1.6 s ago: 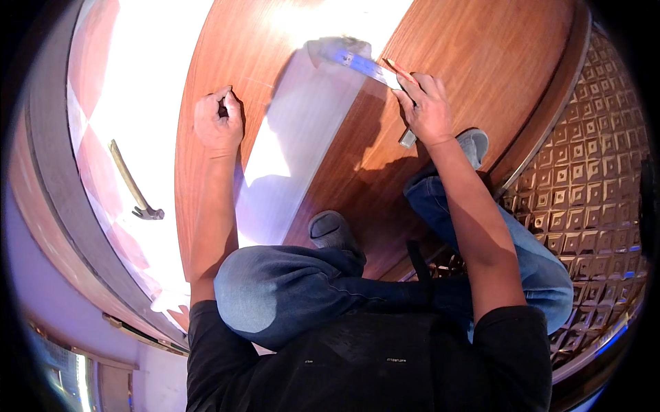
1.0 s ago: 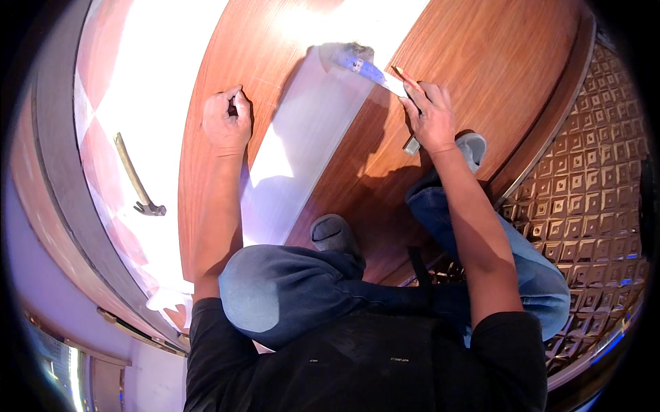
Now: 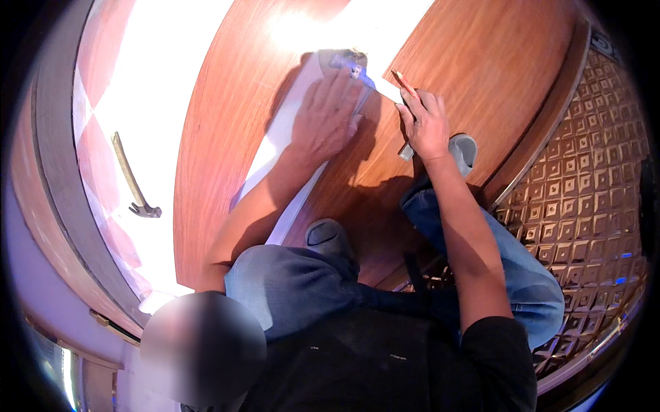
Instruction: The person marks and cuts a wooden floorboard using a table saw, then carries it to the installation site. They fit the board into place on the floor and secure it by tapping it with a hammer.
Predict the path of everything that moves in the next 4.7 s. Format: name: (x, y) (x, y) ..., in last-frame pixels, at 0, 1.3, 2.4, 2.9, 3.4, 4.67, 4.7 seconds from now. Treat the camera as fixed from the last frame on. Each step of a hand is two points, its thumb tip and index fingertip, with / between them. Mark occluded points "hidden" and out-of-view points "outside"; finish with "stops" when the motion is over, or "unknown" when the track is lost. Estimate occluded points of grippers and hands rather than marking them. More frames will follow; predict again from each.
red pencil: (406, 85) (401, 97) (405, 93) (406, 97) (406, 103) stops
right hand: (401, 106)/(405, 92) (385, 89)/(390, 84) (389, 85)/(388, 78) (388, 101)/(391, 88) stops

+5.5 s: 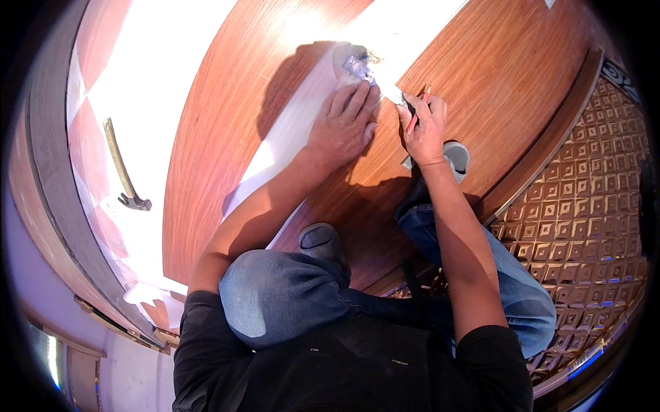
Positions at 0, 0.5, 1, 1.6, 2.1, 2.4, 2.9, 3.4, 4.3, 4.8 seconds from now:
metal try square: (393, 94) (394, 95) (393, 95) (395, 96) (400, 99) (402, 96) (342, 121) (308, 115) stops
red pencil: (418, 112) (417, 111) (417, 112) (419, 113) (423, 120) (423, 119) (369, 147) (335, 131) stops
right hand: (400, 108)/(407, 95) (399, 108)/(407, 96) (400, 108)/(407, 95) (402, 109)/(408, 95) (414, 118)/(418, 98) (417, 117)/(417, 99) (356, 143)/(357, 121) (325, 133)/(320, 111) stops

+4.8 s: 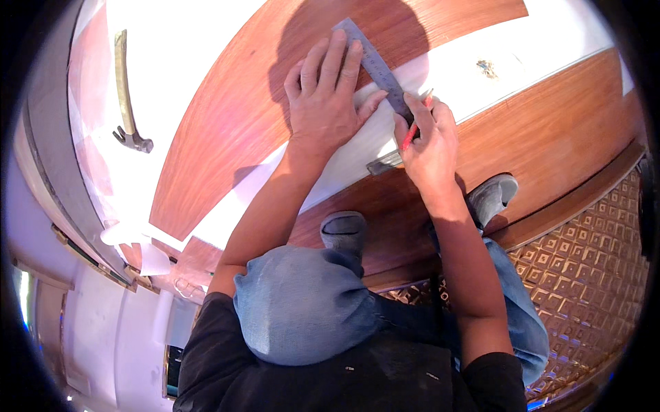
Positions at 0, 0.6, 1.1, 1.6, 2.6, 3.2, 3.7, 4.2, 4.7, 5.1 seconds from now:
long wooden floorboard: (284, 67) (284, 67) (284, 67) (284, 67) (284, 67) (284, 67) (287, 71) (286, 67) (276, 65) (333, 77)
metal try square: (395, 95) (389, 88) (384, 82) (390, 84) (395, 91) (390, 115) (548, 164) (558, 183) (571, 184) (571, 184)
red pencil: (417, 123) (411, 71) (410, 66) (418, 59) (381, 16) (405, 79) (563, 151) (557, 166) hidden hidden
left hand: (379, 94)/(356, 47) (384, 97)/(359, 47) (383, 97)/(359, 48) (383, 97)/(359, 49) (388, 96)/(360, 48) (365, 92)/(361, 86) (226, 89)/(195, 78) (234, 88)/(205, 75) (213, 164)/(202, 156) (220, 321)/(208, 299)
right hand: (402, 118)/(409, 96) (395, 65)/(391, 56) (389, 56)/(395, 56) (395, 50)/(397, 52) (353, 20)/(357, 21) (383, 111)/(398, 77) (561, 148)/(564, 149) (562, 170)/(572, 146) unknown

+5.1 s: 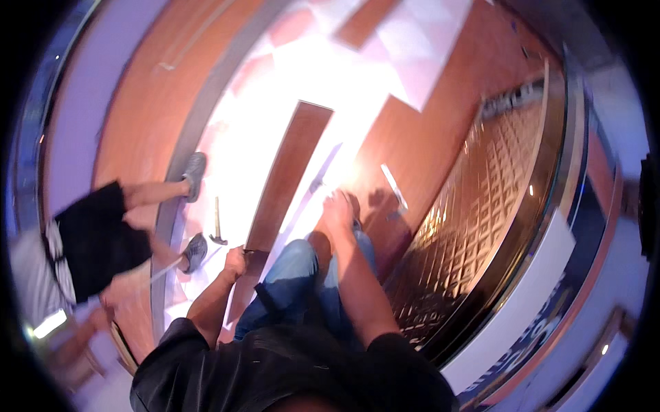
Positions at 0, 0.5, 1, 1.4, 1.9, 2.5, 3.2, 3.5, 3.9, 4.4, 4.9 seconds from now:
long wooden floorboard: (274, 201) (244, 335) (217, 371) (185, 368) (183, 401) outside outside outside outside outside outside
left hand: (251, 252)/(249, 249) (248, 332)/(251, 327) (191, 392)/(188, 388) outside/(237, 411) (276, 410)/(279, 408) outside outside outside outside outside outside
right hand: (327, 196)/(332, 190) (232, 383)/(212, 370) (181, 366)/(175, 351) (180, 374)/(177, 362) (173, 403)/(170, 395) outside/(171, 407) outside outside outside outside outside

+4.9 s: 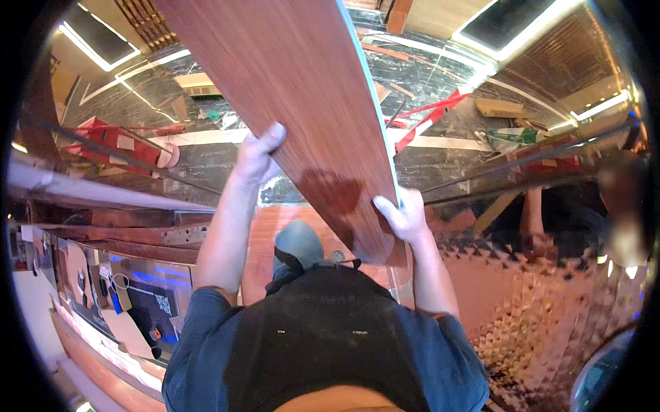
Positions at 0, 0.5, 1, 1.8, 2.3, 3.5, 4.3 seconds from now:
long wooden floorboard: (289, 72) outside outside (291, 13) (303, 34) (288, 64) (290, 65)
left hand: (276, 127)/(288, 105) outside outside (282, 18)/(278, 21) (309, 41)/(305, 44) (298, 75)/(295, 78) (302, 77)/(299, 81)
right hand: (376, 199)/(376, 190) (398, 65)/(397, 63) (382, 14)/(382, 18) (382, 8)/(387, 11) (343, 3)/(344, 5) (282, 31)/(280, 30) (283, 24)/(279, 27)

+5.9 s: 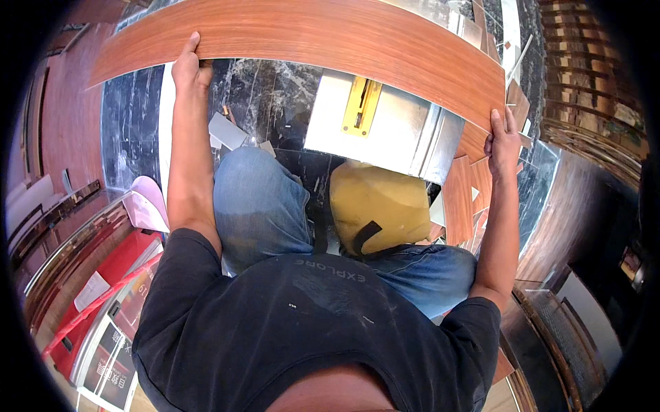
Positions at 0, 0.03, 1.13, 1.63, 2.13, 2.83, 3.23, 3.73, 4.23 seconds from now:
long wooden floorboard: (289, 25) (289, 25) (291, 32) (292, 31) (293, 32) (295, 33) stops

